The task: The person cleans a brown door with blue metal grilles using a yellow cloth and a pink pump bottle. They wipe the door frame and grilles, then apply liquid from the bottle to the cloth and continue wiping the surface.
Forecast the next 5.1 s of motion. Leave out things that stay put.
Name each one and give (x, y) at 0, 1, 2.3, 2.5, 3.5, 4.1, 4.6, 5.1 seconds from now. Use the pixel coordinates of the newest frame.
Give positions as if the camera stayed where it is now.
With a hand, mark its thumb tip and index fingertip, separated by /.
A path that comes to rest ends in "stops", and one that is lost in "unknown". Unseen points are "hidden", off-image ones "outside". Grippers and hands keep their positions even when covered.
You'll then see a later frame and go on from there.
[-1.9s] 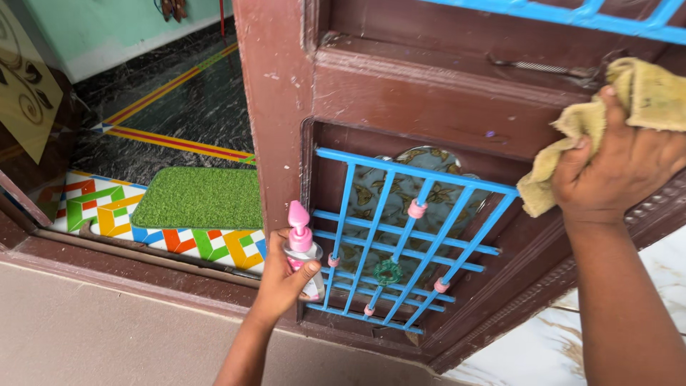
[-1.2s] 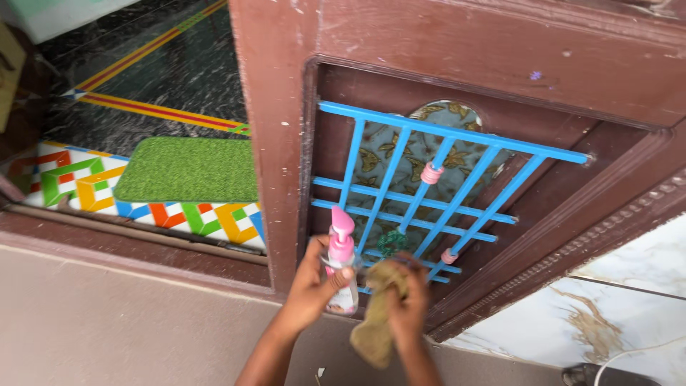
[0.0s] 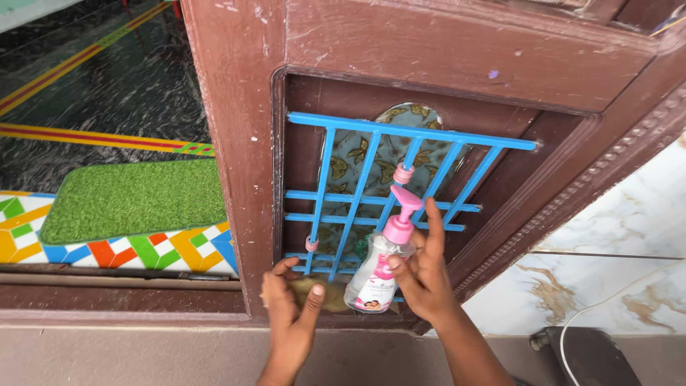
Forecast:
yellow cloth: (316, 294) (296, 305) (295, 300) (296, 302) (300, 304) (303, 304) (307, 310) (301, 309)
clear bottle with pink pump: (382, 263) (359, 165) (444, 172) (454, 188) (410, 232) (489, 236) (457, 292) (421, 293)
left hand: (320, 284)/(295, 260) (310, 274)/(297, 259) (309, 275)/(297, 259) (309, 277)/(297, 260) (311, 277)/(298, 261) (312, 276)/(301, 261) (311, 279)/(300, 264) (304, 277)/(294, 263)
right hand: (400, 255)/(442, 199) (348, 133)/(384, 82) (457, 134)/(517, 107) (464, 147)/(525, 119) (411, 200)/(453, 166) (490, 202)/(535, 172) (453, 259)/(484, 231) (414, 264)/(433, 233)

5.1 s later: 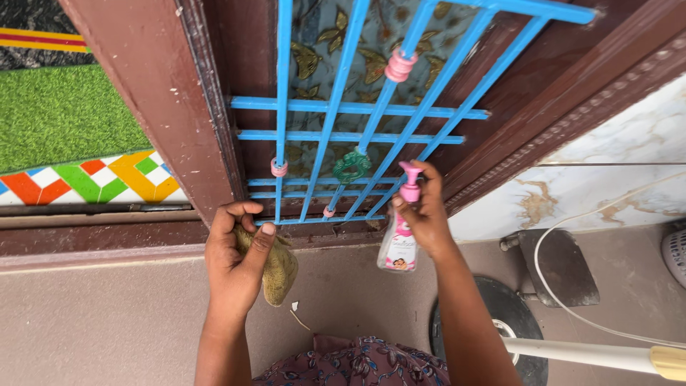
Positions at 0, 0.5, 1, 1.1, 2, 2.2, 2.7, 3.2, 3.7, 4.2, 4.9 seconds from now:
yellow cloth: (273, 263) (265, 263) (259, 265) (259, 265) (254, 264) (254, 265) (252, 268) (252, 269) (252, 268) (255, 267) (234, 278)
clear bottle with pink pump: (402, 227) (381, 233) (376, 237) (365, 246) (354, 235) (347, 247) (326, 239) (304, 235) (322, 238) (351, 246) (370, 270)
left hand: (273, 227)/(261, 212) (262, 224)/(250, 211) (259, 225)/(247, 212) (259, 225)/(247, 213) (251, 222)/(238, 210) (253, 223)/(239, 211) (254, 223)/(241, 211) (254, 222)/(241, 210) (249, 222)/(238, 210) (249, 222)/(238, 213) (209, 222)/(202, 217)
right hand: (395, 198)/(417, 163) (374, 205)/(392, 172) (368, 204)/(387, 174) (355, 214)/(372, 181) (336, 204)/(349, 171) (327, 213)/(339, 180) (305, 208)/(319, 174) (280, 213)/(286, 175) (296, 224)/(303, 185) (336, 229)/(343, 198) (353, 249)/(360, 212)

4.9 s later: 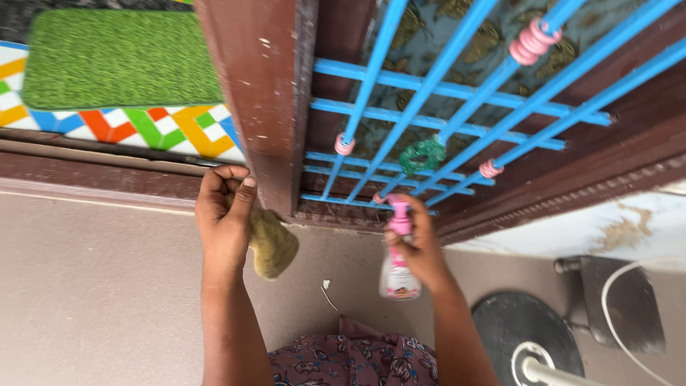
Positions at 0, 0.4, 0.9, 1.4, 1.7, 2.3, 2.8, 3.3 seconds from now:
yellow cloth: (269, 239) (260, 253) (257, 253) (256, 253) (259, 251) (260, 244) (290, 242) (324, 242)
clear bottle with pink pump: (400, 255) (345, 185) (324, 119) outside outside outside (665, 183) (513, 248)
left hand: (253, 180)/(247, 173) (249, 187)/(243, 178) (253, 187)/(247, 179) (248, 184)/(245, 176) (252, 186)/(248, 175) (269, 184)/(266, 175) (306, 187)/(302, 179) (341, 197)/(335, 187)
right hand: (386, 232)/(399, 196) (307, 162)/(308, 110) (272, 100)/(240, 5) outside outside outside outside (513, 238)/(556, 222)

